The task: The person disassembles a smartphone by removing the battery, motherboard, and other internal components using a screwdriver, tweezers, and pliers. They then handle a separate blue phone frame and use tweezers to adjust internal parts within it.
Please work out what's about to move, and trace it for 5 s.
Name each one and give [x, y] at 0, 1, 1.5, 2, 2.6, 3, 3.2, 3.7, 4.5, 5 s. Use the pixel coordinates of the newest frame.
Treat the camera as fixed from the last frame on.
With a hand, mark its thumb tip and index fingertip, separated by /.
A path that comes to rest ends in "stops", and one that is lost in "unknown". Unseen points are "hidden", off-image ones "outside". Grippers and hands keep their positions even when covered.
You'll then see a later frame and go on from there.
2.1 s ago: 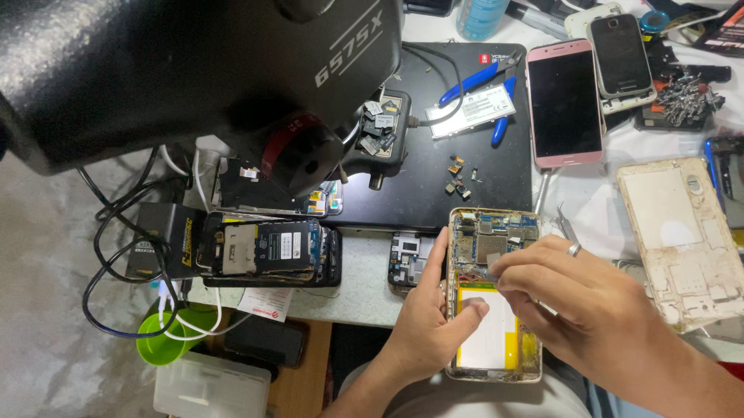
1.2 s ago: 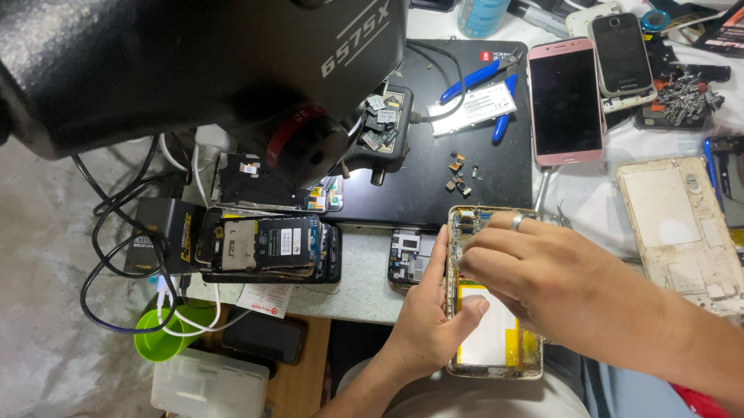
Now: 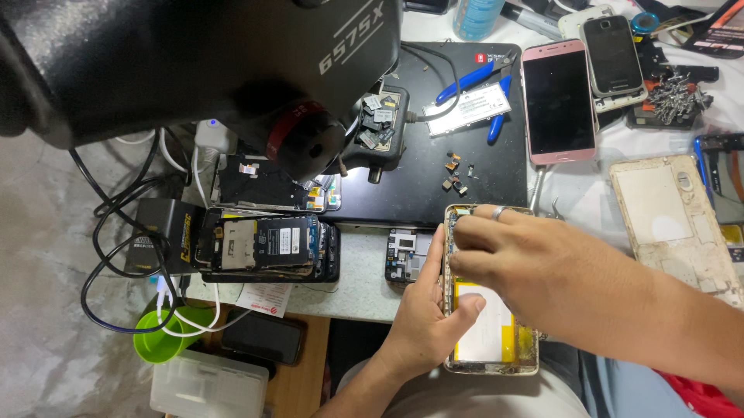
opened phone with blue motherboard: [491, 290] [488, 289] [494, 290] [495, 289] [492, 290] [492, 289] [491, 289] [478, 293] [415, 263] [441, 261]
white battery with yellow tape: [485, 323] [485, 321] [489, 322] [488, 321] [486, 322] [486, 321] [485, 321] [470, 329] [406, 298] [435, 296]
screwdriver with red cap: hidden hidden hidden [540, 250] [600, 267] [605, 267] [596, 275] [701, 326] [554, 276] [554, 276]
left hand: [477, 300]/[438, 226] [478, 296]/[444, 225] [482, 300]/[446, 225] [481, 303]/[446, 230] [479, 301]/[449, 230] [480, 300]/[445, 227] [478, 301]/[445, 227] [463, 307]/[426, 228] [400, 278]/[363, 203] [427, 277]/[389, 202]
right hand: [501, 294]/[470, 276] [511, 287]/[456, 258] [505, 301]/[476, 264] [567, 271]/[563, 260] [604, 223]/[573, 209] [610, 221]/[573, 221] [619, 227]/[605, 235] [706, 257]/[681, 254] [494, 274]/[497, 257] [663, 264]/[694, 224]

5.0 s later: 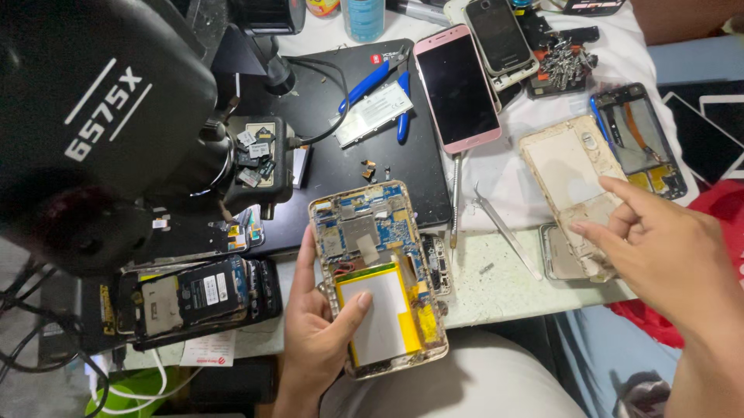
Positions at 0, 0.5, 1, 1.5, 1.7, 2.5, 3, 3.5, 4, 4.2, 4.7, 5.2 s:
opened phone with blue motherboard: [377, 279] [388, 280] [354, 289] [370, 296] [376, 301] [366, 304] [368, 304] [377, 298] [398, 286] [413, 289] [431, 303] [430, 309]
white battery with yellow tape: [377, 315] [388, 316] [352, 327] [367, 332] [373, 339] [361, 341] [364, 340] [373, 333] [396, 322] [411, 325] [423, 340] [423, 345]
blue-handled cutting pliers: [387, 84] [387, 84] [387, 84] [387, 84] [384, 90] [369, 93] [398, 46] [466, 178] [506, 285] [486, 302] [452, 265] [440, 254]
flat white labeled plate: [372, 114] [372, 114] [372, 114] [372, 114] [372, 114] [355, 123] [365, 127] stops
left hand: [363, 298]/[315, 230] [376, 299]/[332, 231] [343, 300]/[296, 239] [363, 304]/[316, 239] [370, 310]/[324, 243] [357, 313]/[311, 246] [359, 311]/[317, 246] [369, 304]/[326, 239] [391, 294]/[344, 228] [405, 301]/[365, 229] [417, 316]/[387, 234] [422, 318]/[390, 234]
right hand: [587, 232]/[607, 188] [501, 262]/[493, 227] [481, 266]/[477, 235] [451, 192]/[455, 186] [393, 143]/[425, 134] [385, 114]/[402, 117] [412, 100]/[417, 86] [477, 208]/[465, 199] [487, 303]/[507, 263] [480, 316]/[502, 266] [480, 290]/[437, 233] [477, 262]/[436, 238]

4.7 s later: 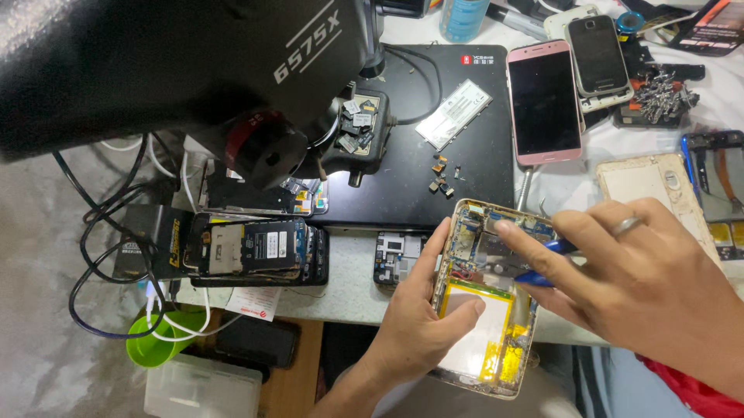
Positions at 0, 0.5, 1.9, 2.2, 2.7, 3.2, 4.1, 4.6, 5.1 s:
opened phone with blue motherboard: [491, 297] [490, 303] [489, 295] [485, 296] [483, 293] [486, 297] [484, 294] [475, 287] [458, 264]
white battery with yellow tape: [477, 331] [478, 335] [477, 328] [474, 329] [471, 326] [474, 330] [474, 327] [465, 319] [454, 296]
blue-handled cutting pliers: [537, 261] [531, 248] [514, 249] [518, 262] [531, 271] [518, 253] [505, 250] [523, 253] [559, 270]
left hand: [477, 307]/[454, 223] [483, 309]/[458, 223] [481, 302]/[450, 217] [482, 301]/[454, 217] [476, 298]/[452, 214] [478, 305]/[450, 222] [480, 301]/[451, 217] [470, 292]/[441, 212] [455, 274]/[426, 214]
right hand: [543, 295]/[516, 229] [552, 266]/[516, 234] [538, 274]/[517, 240] [527, 282]/[524, 238] [529, 290]/[531, 243] [539, 277]/[514, 235] [542, 269]/[507, 236] [528, 274]/[535, 225] [537, 291]/[535, 256]

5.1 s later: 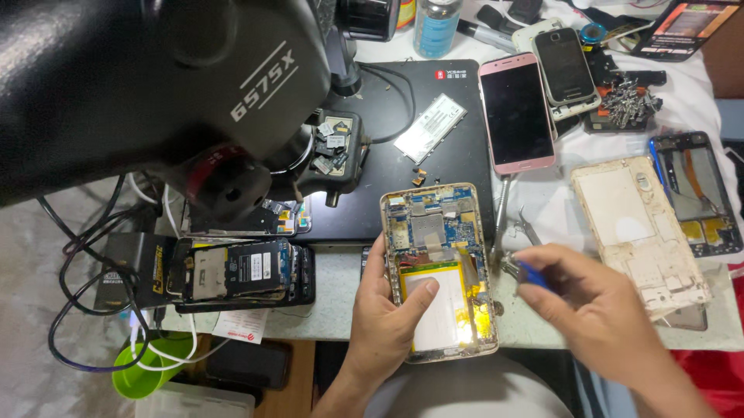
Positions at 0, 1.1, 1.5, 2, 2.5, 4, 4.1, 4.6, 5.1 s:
opened phone with blue motherboard: [438, 273] [425, 256] [425, 255] [428, 255] [429, 256] [438, 253] [438, 250] [429, 255] [452, 257]
white battery with yellow tape: [436, 305] [429, 289] [428, 287] [433, 288] [434, 289] [438, 287] [437, 284] [430, 287] [449, 292]
blue-handled cutting pliers: [532, 274] [512, 290] [526, 274] [530, 274] [531, 277] [528, 290] [529, 282] [546, 222] [555, 223]
left hand: [436, 284]/[405, 225] [424, 269]/[391, 216] [424, 265]/[389, 215] [429, 264]/[395, 215] [427, 266]/[395, 215] [433, 264]/[408, 210] [432, 264]/[404, 210] [422, 268]/[391, 209] [397, 245]/[430, 230]
right hand: [518, 296]/[513, 261] [493, 298]/[500, 267] [503, 281]/[509, 254] [508, 282]/[516, 258] [510, 282]/[520, 256] [511, 302]/[505, 273] [506, 292]/[505, 269] [533, 233]/[565, 214] [513, 253]/[534, 221]

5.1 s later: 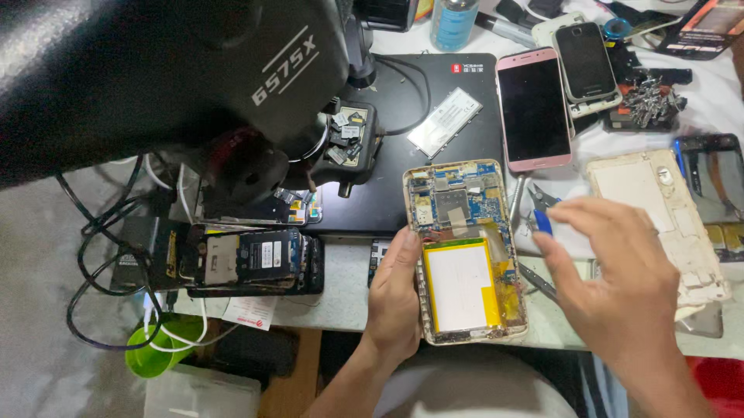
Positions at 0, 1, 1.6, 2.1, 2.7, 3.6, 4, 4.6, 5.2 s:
opened phone with blue motherboard: [464, 251] [478, 247] [475, 246] [480, 251] [481, 250] [481, 250] [487, 253] [486, 251] [477, 239]
white battery with yellow tape: [460, 286] [470, 287] [469, 284] [470, 289] [470, 289] [470, 290] [473, 292] [476, 290] [466, 280]
left hand: [410, 236]/[443, 223] [429, 227]/[468, 235] [425, 224]/[462, 224] [429, 225]/[467, 232] [435, 224]/[467, 237] [444, 225]/[471, 238] [449, 224]/[478, 239] [455, 232]/[474, 247] [443, 222]/[468, 235]
right hand: [526, 247]/[550, 216] [456, 241]/[486, 241] [464, 251]/[479, 237] [443, 270]/[478, 245] [456, 259]/[475, 250] [464, 261]/[483, 262] [472, 262]/[490, 261] [465, 293]/[480, 248] [452, 274]/[470, 250]

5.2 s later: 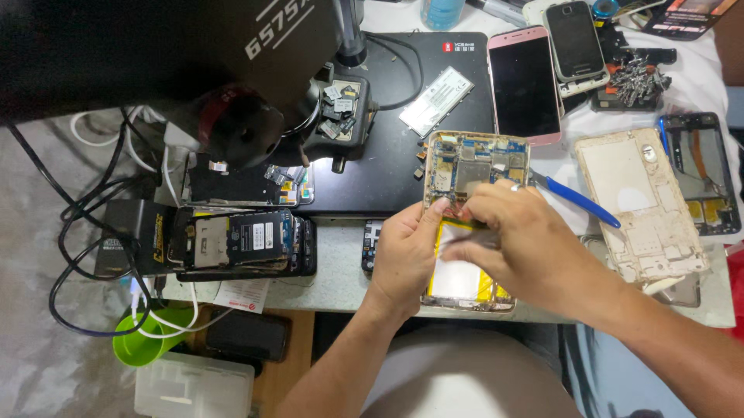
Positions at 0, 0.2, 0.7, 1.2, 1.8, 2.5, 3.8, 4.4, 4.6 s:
opened phone with blue motherboard: [473, 221] [473, 222] [479, 228] [488, 224] [465, 216] [449, 230] [431, 261] [442, 262] [456, 255]
white battery with yellow tape: [463, 260] [461, 262] [462, 267] [470, 269] [490, 194] [474, 219] [426, 143] [374, 120] [374, 120]
left hand: [440, 203]/[465, 216] [438, 198]/[462, 213] [447, 201]/[473, 215] [454, 194]/[480, 205] [432, 194]/[453, 210] [448, 229]/[460, 219] [431, 268]/[431, 272] [443, 275]/[437, 278] [456, 264]/[450, 252]
right hand: [449, 254]/[467, 230] [445, 223]/[467, 232] [453, 230]/[476, 244] [485, 221]/[496, 241] [509, 135]/[524, 170] [482, 173]/[477, 188] [451, 137]/[455, 143] [472, 159]/[470, 131] [535, 224]/[531, 191]

